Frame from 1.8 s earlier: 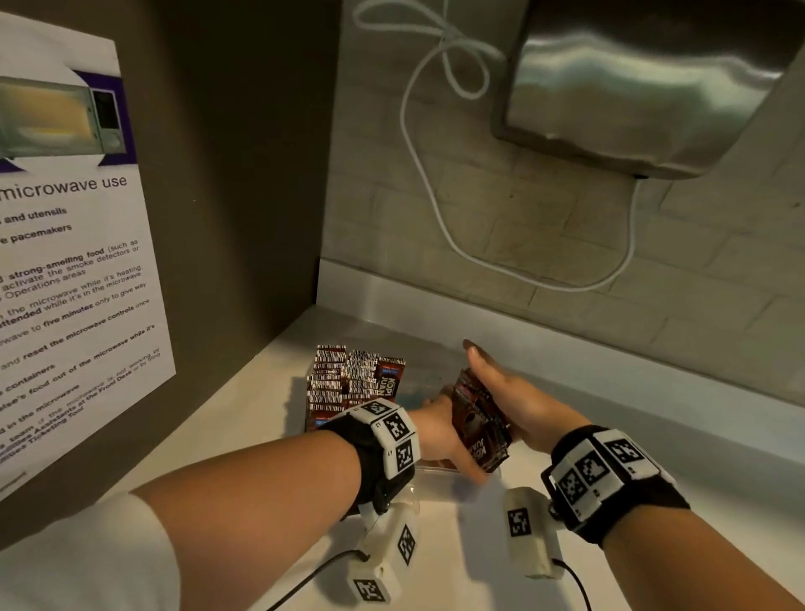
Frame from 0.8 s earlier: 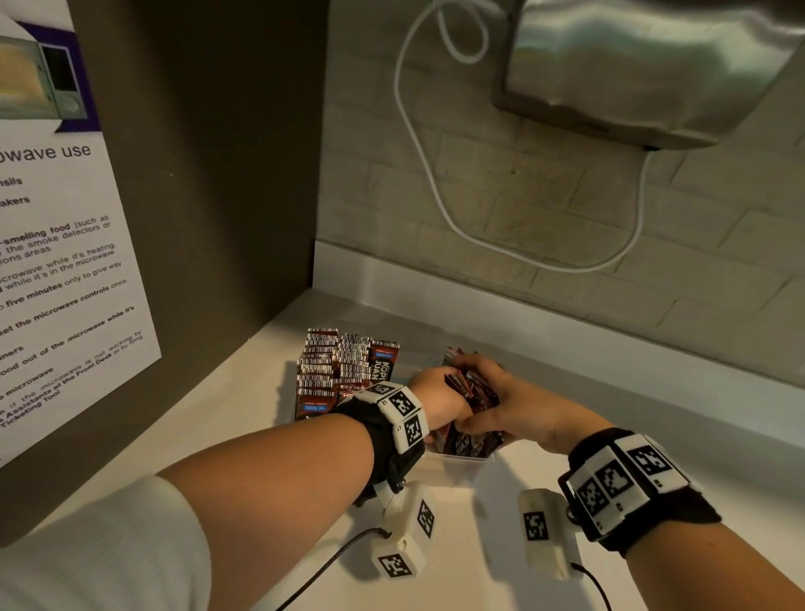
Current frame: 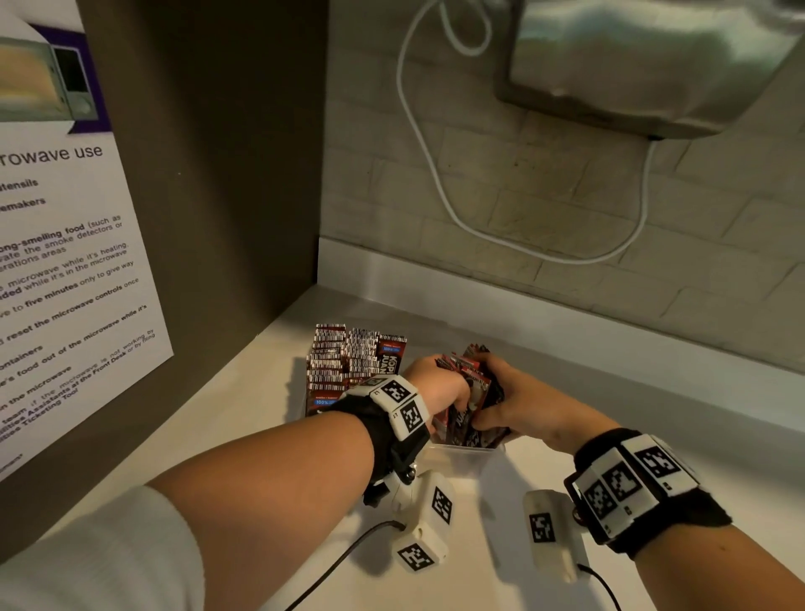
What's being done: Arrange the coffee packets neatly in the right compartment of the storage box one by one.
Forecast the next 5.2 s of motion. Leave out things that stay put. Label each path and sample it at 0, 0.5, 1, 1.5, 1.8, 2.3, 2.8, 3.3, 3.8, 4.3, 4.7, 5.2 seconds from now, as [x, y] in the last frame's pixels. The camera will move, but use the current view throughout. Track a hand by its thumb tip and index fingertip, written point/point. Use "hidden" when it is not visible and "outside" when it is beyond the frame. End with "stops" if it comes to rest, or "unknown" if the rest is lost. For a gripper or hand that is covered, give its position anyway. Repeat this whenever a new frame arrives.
stack of red coffee packets: [482, 409] [482, 409] [485, 388] stops
small bunch of coffee packets: [459, 384] [458, 386] [454, 381] [424, 322] [399, 315] [414, 332] [373, 323] [344, 318] [331, 294] [342, 312] [249, 324] [268, 354]
Kopi Juan coffee packet: hidden hidden hidden hidden hidden [425, 332] [396, 327] [420, 345] [391, 323] [430, 281] [408, 365] [398, 368]
left hand: [461, 405]/[469, 381] [461, 412]/[470, 383] [455, 399]/[467, 367] [439, 346]/[451, 322] [447, 307]/[432, 307] [456, 322]/[452, 326] [410, 323]/[422, 315] [394, 304]/[388, 310] [382, 299]/[373, 278] [393, 326]/[388, 312] [294, 331]/[276, 316] [302, 383]/[297, 358]
right hand: [473, 424]/[463, 357] [475, 422]/[456, 354] [469, 386]/[469, 323] [415, 387]/[433, 306] [389, 365]/[416, 309] [406, 354]/[400, 328] [392, 343]/[419, 292] [411, 341]/[418, 322] [381, 361]/[394, 345] [421, 295]/[427, 297] [412, 382]/[415, 375] [392, 382]/[402, 381]

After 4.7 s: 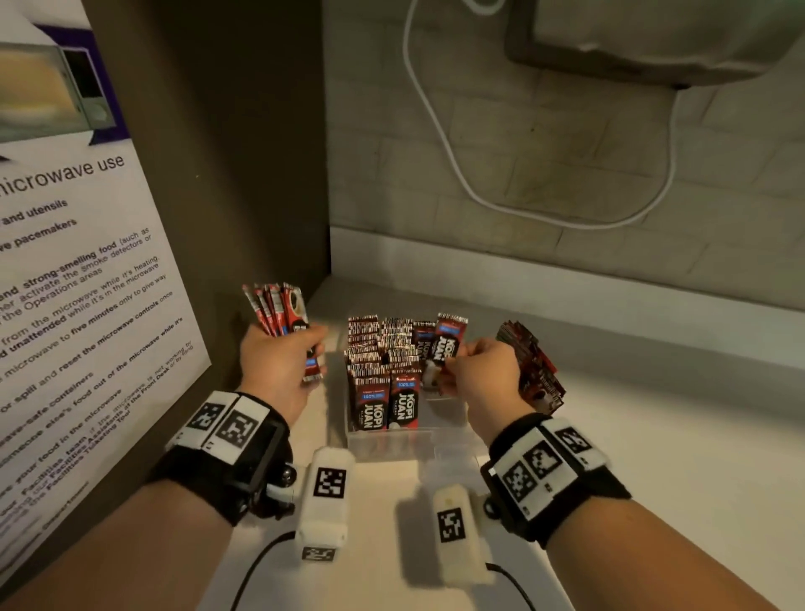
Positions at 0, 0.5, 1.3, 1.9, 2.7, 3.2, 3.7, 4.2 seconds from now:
small bunch of coffee packets: [283, 325] [304, 353] [278, 333] [374, 296] [373, 305] [312, 329] [320, 334] [292, 326]
Kopi Juan coffee packet: [444, 349] [433, 353] [426, 349] hidden hidden hidden hidden hidden
Kopi Juan coffee packet: hidden hidden hidden [420, 295] [449, 295] [435, 359] [430, 361] [427, 358]
left hand: [329, 328]/[309, 314] [342, 379]/[333, 353] [315, 331]/[310, 323] [424, 303]/[411, 290] [416, 308]/[404, 302] [353, 330]/[352, 328] [365, 338]/[361, 334] [337, 323]/[324, 319]
right hand: [450, 366]/[453, 359] [428, 367]/[440, 365] [431, 350]/[454, 348] [408, 334]/[414, 321] [453, 297]/[456, 297] [437, 366]/[441, 362] [429, 364]/[436, 362] [428, 359]/[445, 361]

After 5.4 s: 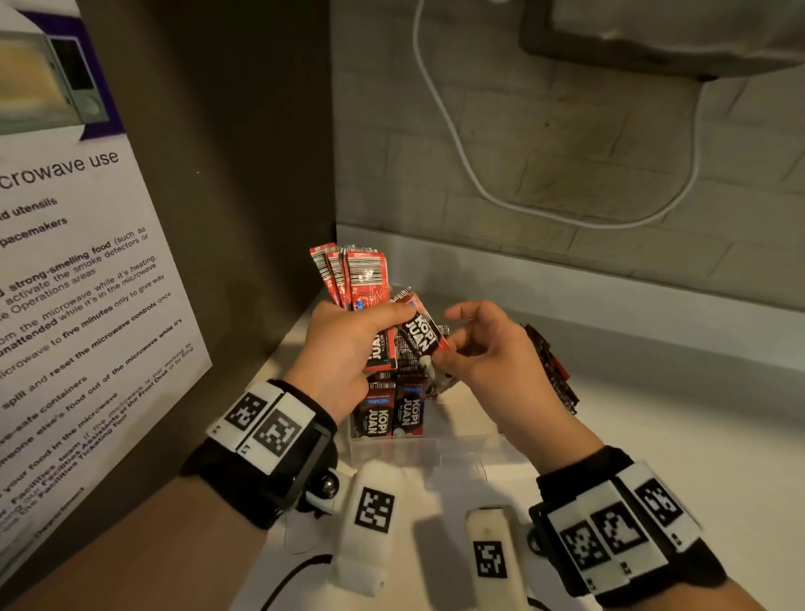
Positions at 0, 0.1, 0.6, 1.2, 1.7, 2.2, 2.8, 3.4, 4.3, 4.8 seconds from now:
small bunch of coffee packets: [358, 299] [366, 297] [298, 290] [306, 303] [315, 308] [364, 315] [341, 298] [306, 291] [313, 322] [346, 316]
Kopi Juan coffee packet: [421, 334] [424, 338] [475, 326] [433, 366] [432, 367] [431, 369] [431, 369] [431, 369] hidden hidden
Kopi Juan coffee packet: [370, 306] [377, 305] [312, 299] [317, 309] [326, 315] [396, 324] [415, 348] [465, 359] [435, 370] [434, 368]
Kopi Juan coffee packet: hidden hidden hidden hidden hidden hidden [351, 305] [319, 300] [324, 330] [364, 321]
left hand: [417, 309]/[400, 293] [423, 311]/[406, 291] [337, 255]/[335, 282] [337, 306]/[340, 301] [347, 310]/[347, 308] [406, 336]/[399, 316] [406, 313]/[382, 297] [329, 253]/[341, 285] [333, 289]/[343, 316] [376, 312]/[382, 305]
right hand: [434, 357]/[438, 330] [432, 365]/[433, 346] [484, 345]/[484, 345] [434, 386]/[443, 378] [431, 380]/[440, 379] [427, 315]/[431, 316] [425, 369]/[412, 368] [465, 366]/[464, 367] [432, 383]/[445, 373] [450, 338]/[461, 340]

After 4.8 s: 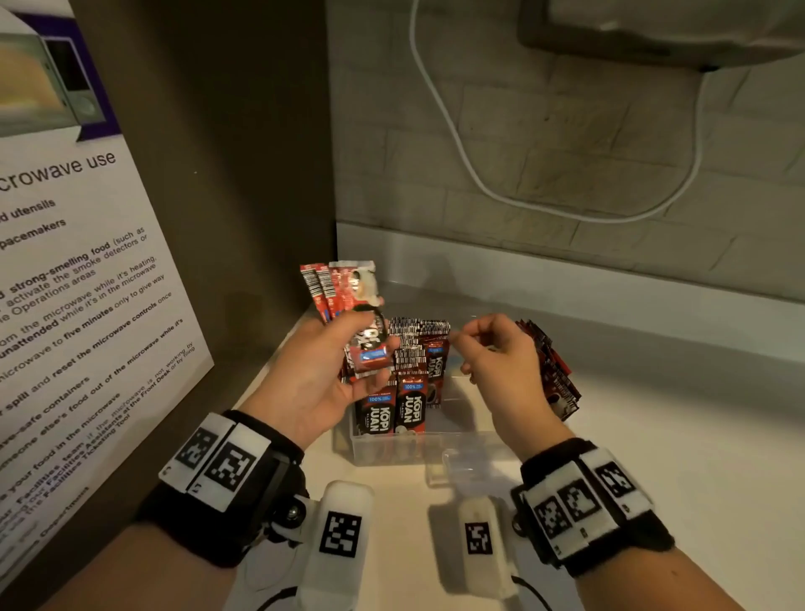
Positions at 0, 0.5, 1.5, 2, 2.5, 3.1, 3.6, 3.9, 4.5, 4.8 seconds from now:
small bunch of coffee packets: [346, 314] [384, 324] [325, 319] [335, 328] [317, 310] [370, 310] [363, 300] [318, 303] [306, 322] [308, 325]
Kopi Juan coffee packet: [364, 319] [458, 336] [439, 369] [439, 371] [437, 372] [439, 387] [439, 387] [439, 387] hidden hidden
Kopi Juan coffee packet: hidden [394, 333] [339, 326] [350, 336] [341, 317] [443, 344] [431, 376] [475, 343] [443, 384] [435, 380]
Kopi Juan coffee packet: hidden hidden hidden hidden hidden [378, 317] [371, 305] [327, 312] [327, 330] [327, 330]
left hand: [376, 310]/[382, 303] [440, 359]/[427, 341] [366, 308]/[362, 320] [380, 321]/[376, 330] [357, 319]/[356, 313] [430, 336]/[415, 335] [435, 339]/[410, 326] [345, 289]/[351, 296] [335, 307]/[332, 315] [337, 307]/[334, 315]
right hand: [451, 335]/[461, 337] [476, 321]/[495, 319] [442, 387]/[454, 378] [435, 385]/[450, 377] [437, 360]/[464, 357] [448, 324]/[453, 317] [425, 396]/[437, 388] [475, 350]/[481, 350] [445, 390]/[458, 379] [433, 386]/[453, 372]

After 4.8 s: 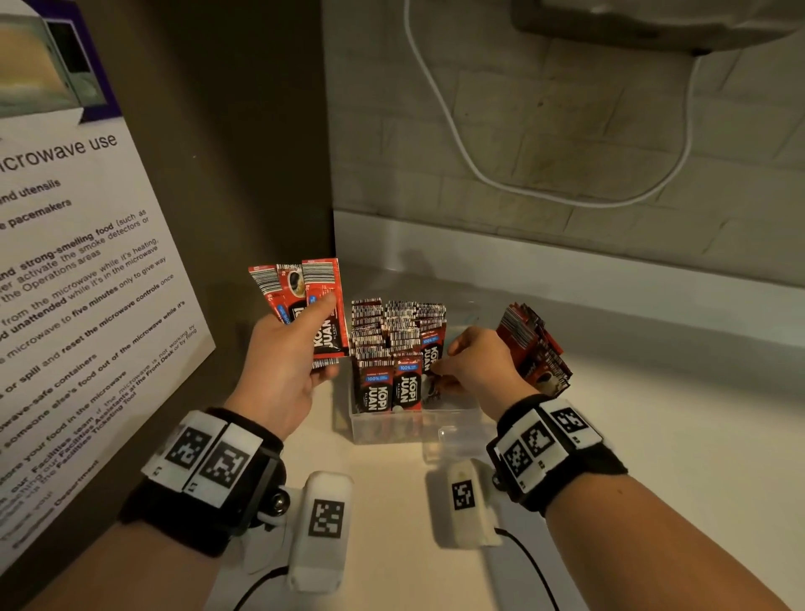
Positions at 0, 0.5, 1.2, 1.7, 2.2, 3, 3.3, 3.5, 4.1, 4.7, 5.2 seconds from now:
small bunch of coffee packets: [307, 306] [319, 307] [311, 282] [326, 285] [295, 311] [307, 313] [359, 302] hidden hidden hidden hidden
Kopi Juan coffee packet: [326, 309] [339, 315] [406, 331] [429, 345] [438, 371] [433, 368] [440, 382] [440, 382] [440, 382] hidden hidden
Kopi Juan coffee packet: hidden hidden [320, 290] [335, 295] [301, 315] [317, 318] [380, 315] [418, 350] [456, 332] [439, 375] [438, 364]
Kopi Juan coffee packet: hidden hidden hidden hidden hidden hidden [342, 297] [389, 316] [328, 290] [319, 358] [300, 336]
left hand: [335, 289]/[332, 296] [354, 295]/[353, 293] [384, 283]/[354, 274] [381, 277]/[366, 286] [306, 287]/[322, 302] [326, 292]/[336, 300] [391, 309]/[392, 309] [444, 346]/[430, 337] [367, 278]/[373, 287] [332, 351]/[340, 343] [307, 320]/[324, 315]
right hand: [429, 368]/[448, 353] [451, 317]/[460, 314] [431, 355]/[413, 339] [422, 344]/[430, 338] [442, 373]/[446, 369] [435, 370]/[452, 354] [440, 296]/[452, 293] [433, 305]/[433, 295] [453, 347]/[450, 343] [450, 403]/[454, 378] [446, 371]/[435, 354]

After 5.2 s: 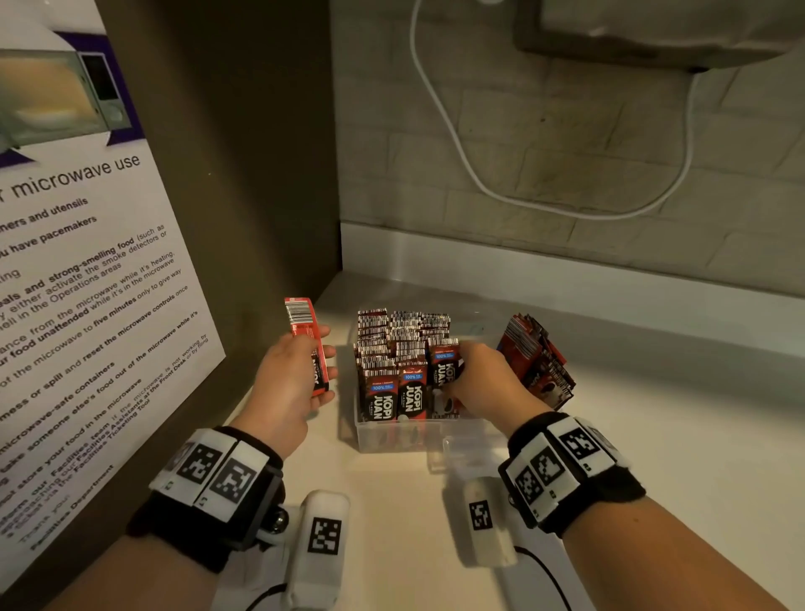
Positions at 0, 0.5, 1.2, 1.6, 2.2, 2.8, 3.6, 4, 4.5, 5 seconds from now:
stack of red coffee packets: [537, 360] [537, 360] [537, 360] [537, 360] [537, 360] [537, 360] [537, 360] [537, 360] [537, 360] [530, 377]
Kopi Juan coffee packet: [443, 374] [438, 383] [440, 395] [440, 395] hidden hidden hidden hidden hidden hidden
Kopi Juan coffee packet: [308, 345] [308, 345] [407, 361] [443, 334] [447, 387] [441, 383] [439, 384] [440, 386] [441, 376] [441, 376]
left hand: [314, 330]/[332, 325] [316, 325]/[334, 324] [419, 381]/[436, 329] [436, 329]/[427, 278] [436, 354]/[434, 294] [420, 342]/[432, 312] [413, 380]/[419, 298] [419, 365]/[412, 283] [450, 427]/[482, 409] [428, 427]/[465, 414]
right hand: [451, 381]/[440, 363] [443, 384]/[440, 362] [419, 333]/[420, 322] [455, 374]/[461, 368] [456, 399]/[462, 400] [439, 409]/[438, 393] [425, 407]/[428, 382] [433, 404]/[445, 379] [520, 314]/[535, 284] [510, 356]/[498, 337]

